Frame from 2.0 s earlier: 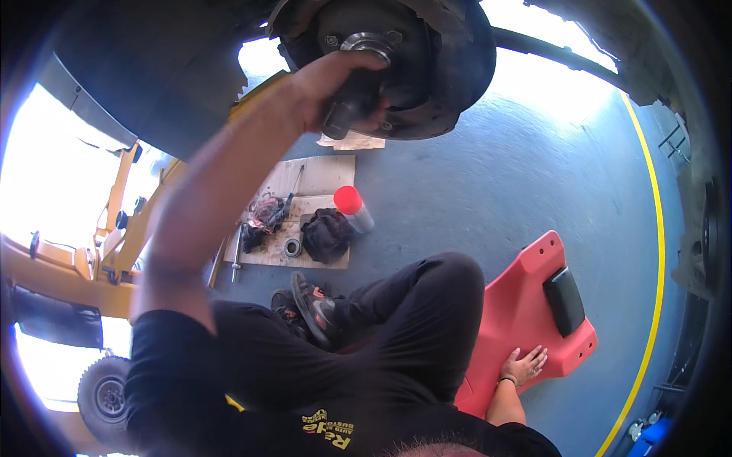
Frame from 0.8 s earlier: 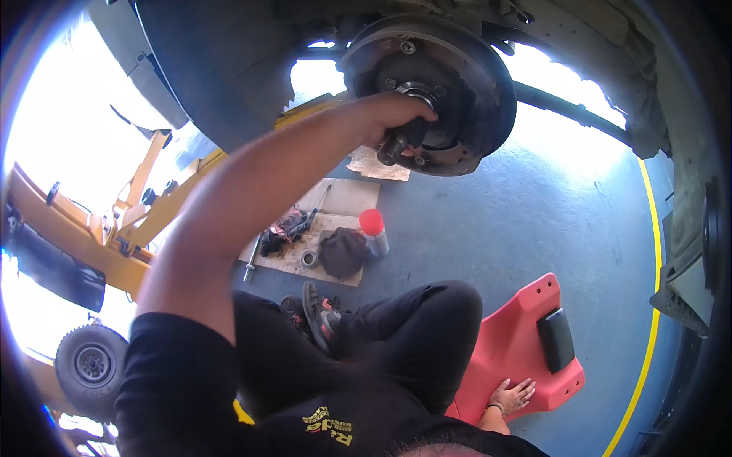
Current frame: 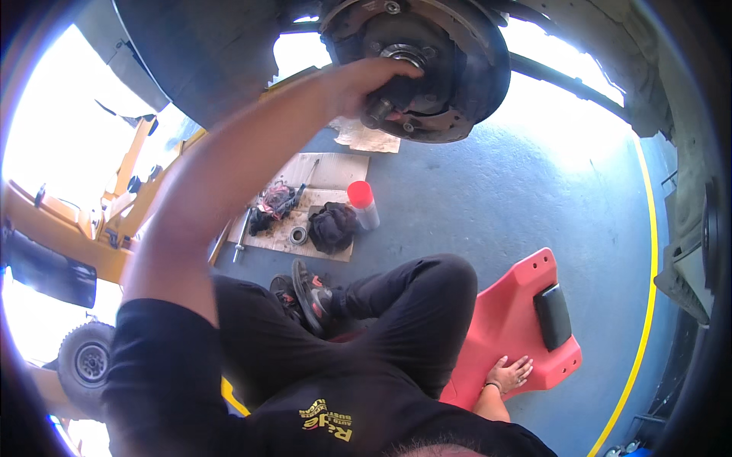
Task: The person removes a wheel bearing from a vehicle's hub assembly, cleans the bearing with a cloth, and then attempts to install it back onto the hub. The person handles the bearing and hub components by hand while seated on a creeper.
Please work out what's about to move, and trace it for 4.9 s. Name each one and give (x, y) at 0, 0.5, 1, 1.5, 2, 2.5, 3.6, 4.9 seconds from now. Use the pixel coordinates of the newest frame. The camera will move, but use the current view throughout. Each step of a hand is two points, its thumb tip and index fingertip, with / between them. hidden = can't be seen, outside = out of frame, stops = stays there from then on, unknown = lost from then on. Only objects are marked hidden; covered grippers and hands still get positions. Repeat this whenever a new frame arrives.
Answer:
black cloth rag: (332, 227) (332, 227) (332, 227) (332, 227) (332, 227) (332, 227) (336, 222) (384, 97)
left hand: (419, 70)/(413, 87) (422, 72)/(412, 88) (396, 57)/(425, 76) (407, 102)/(402, 79) (432, 83)/(417, 67) (424, 90)/(403, 75) (336, 230)/(335, 226) (411, 66)/(418, 69)
right hand: (507, 359)/(529, 357) (506, 361)/(528, 358) (506, 360)/(528, 358) (507, 360)/(529, 358) (508, 354)/(527, 350) (500, 340)/(518, 331) (521, 337)/(534, 348) (516, 338)/(531, 347)

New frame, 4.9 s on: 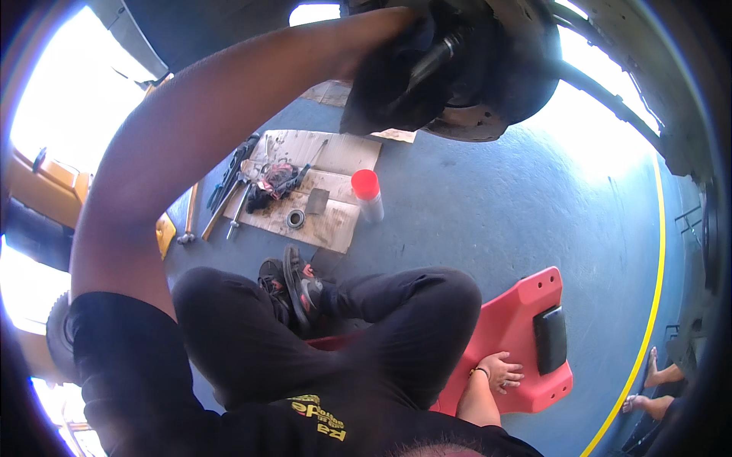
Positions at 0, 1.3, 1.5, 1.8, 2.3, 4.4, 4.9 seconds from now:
black cloth rag: (403, 78) (384, 105) (409, 123) (437, 140) (393, 253) stops
tapered roller wheel bearing: (295, 218) (295, 218) (295, 218) (295, 218) (295, 218) (421, 69) (418, 67)
left hand: (440, 44)/(448, 50) (408, 49)/(444, 52) (429, 61)/(464, 62) (441, 88)/(472, 88) (390, 236)/(375, 234) (391, 58)/(401, 36) (446, 101)/(395, 42)

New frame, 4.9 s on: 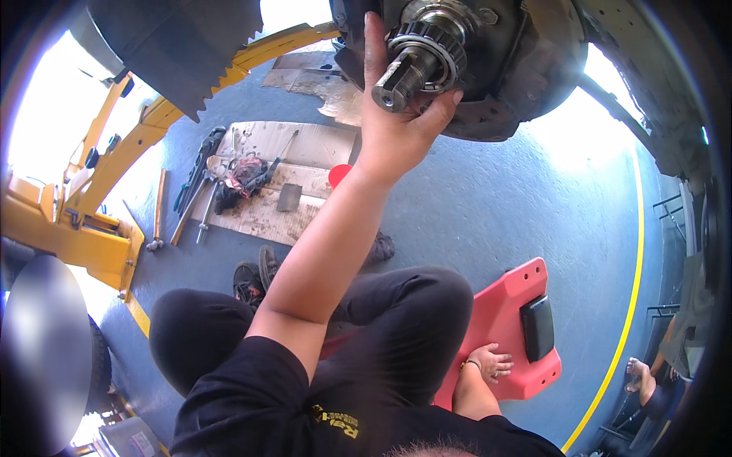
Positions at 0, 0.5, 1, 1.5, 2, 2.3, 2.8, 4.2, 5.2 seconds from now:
tapered roller wheel bearing: (428, 53) (440, 44) (437, 45) (436, 44) (433, 44) (429, 44) (432, 39) (405, 85) (428, 197)
left hand: (450, 94)/(392, 23) (471, 86)/(408, 12) (474, 92)/(416, 14) (489, 74)/(428, 7) (492, 69)/(422, 5) (495, 64)/(405, 12) (492, 55)/(412, 4) (363, 40)/(375, 42) (317, 171)/(421, 161)

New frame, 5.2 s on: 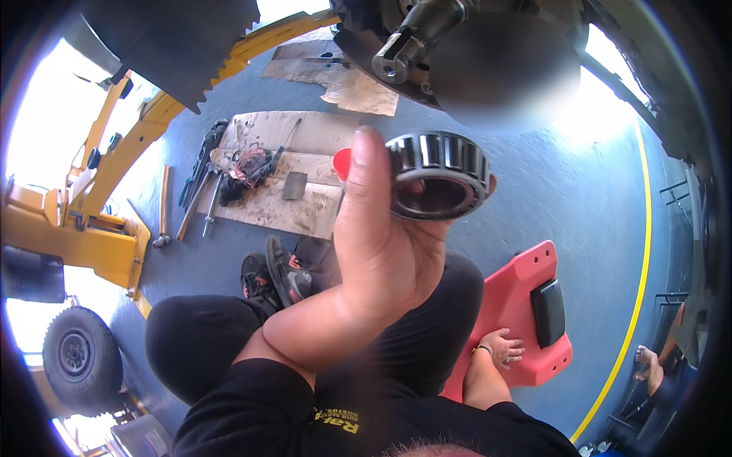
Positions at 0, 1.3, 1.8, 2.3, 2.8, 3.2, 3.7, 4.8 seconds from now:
tapered roller wheel bearing: (436, 174) (452, 106) (449, 119) (456, 129) (466, 140) (452, 133) (472, 153) (468, 137)
left hand: (321, 148)/(428, 133) (457, 93)/(403, 13) (460, 106)/(399, 25) (449, 90)/(450, 55) (440, 99)/(428, 52) (393, 95)/(430, 50) (414, 114)/(448, 49) (390, 94)/(430, 41)

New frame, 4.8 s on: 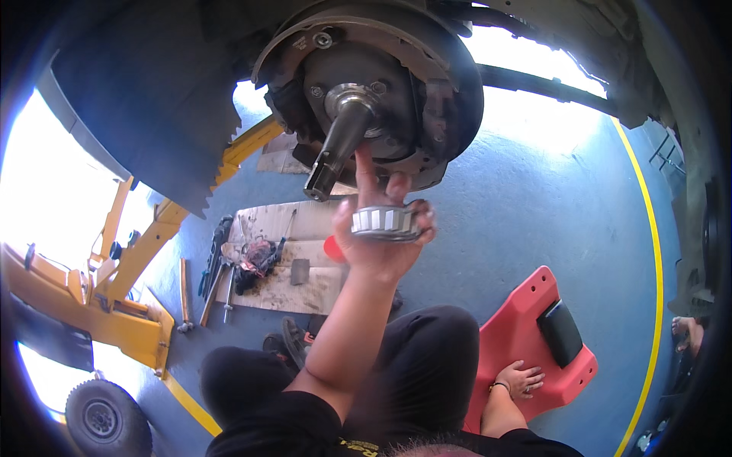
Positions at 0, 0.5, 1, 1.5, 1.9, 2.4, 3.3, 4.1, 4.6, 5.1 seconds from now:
tapered roller wheel bearing: (384, 224) (365, 243) (363, 231) (377, 214) (440, 320) (379, 310) (323, 295) stops
left hand: (330, 202)/(359, 140) (311, 222)/(359, 141) (317, 213)/(364, 136) (329, 201)/(372, 121) (447, 299)/(455, 308) (376, 306)/(381, 298) (256, 203)/(256, 216) (360, 121)/(332, 124) (332, 114)/(327, 116) (368, 159)/(366, 108)

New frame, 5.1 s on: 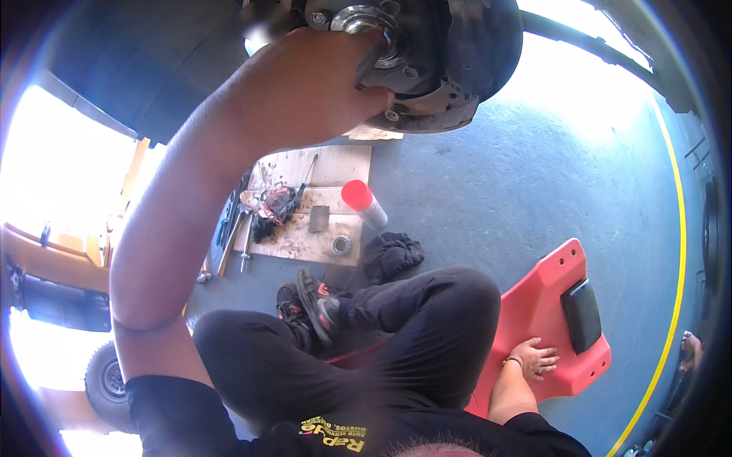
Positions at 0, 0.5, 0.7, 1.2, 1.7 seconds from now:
left hand: (382, 91)/(381, 36) (376, 117)/(355, 69) (329, 46)/(333, 63) (337, 51)/(382, 89) (320, 62)/(356, 106)

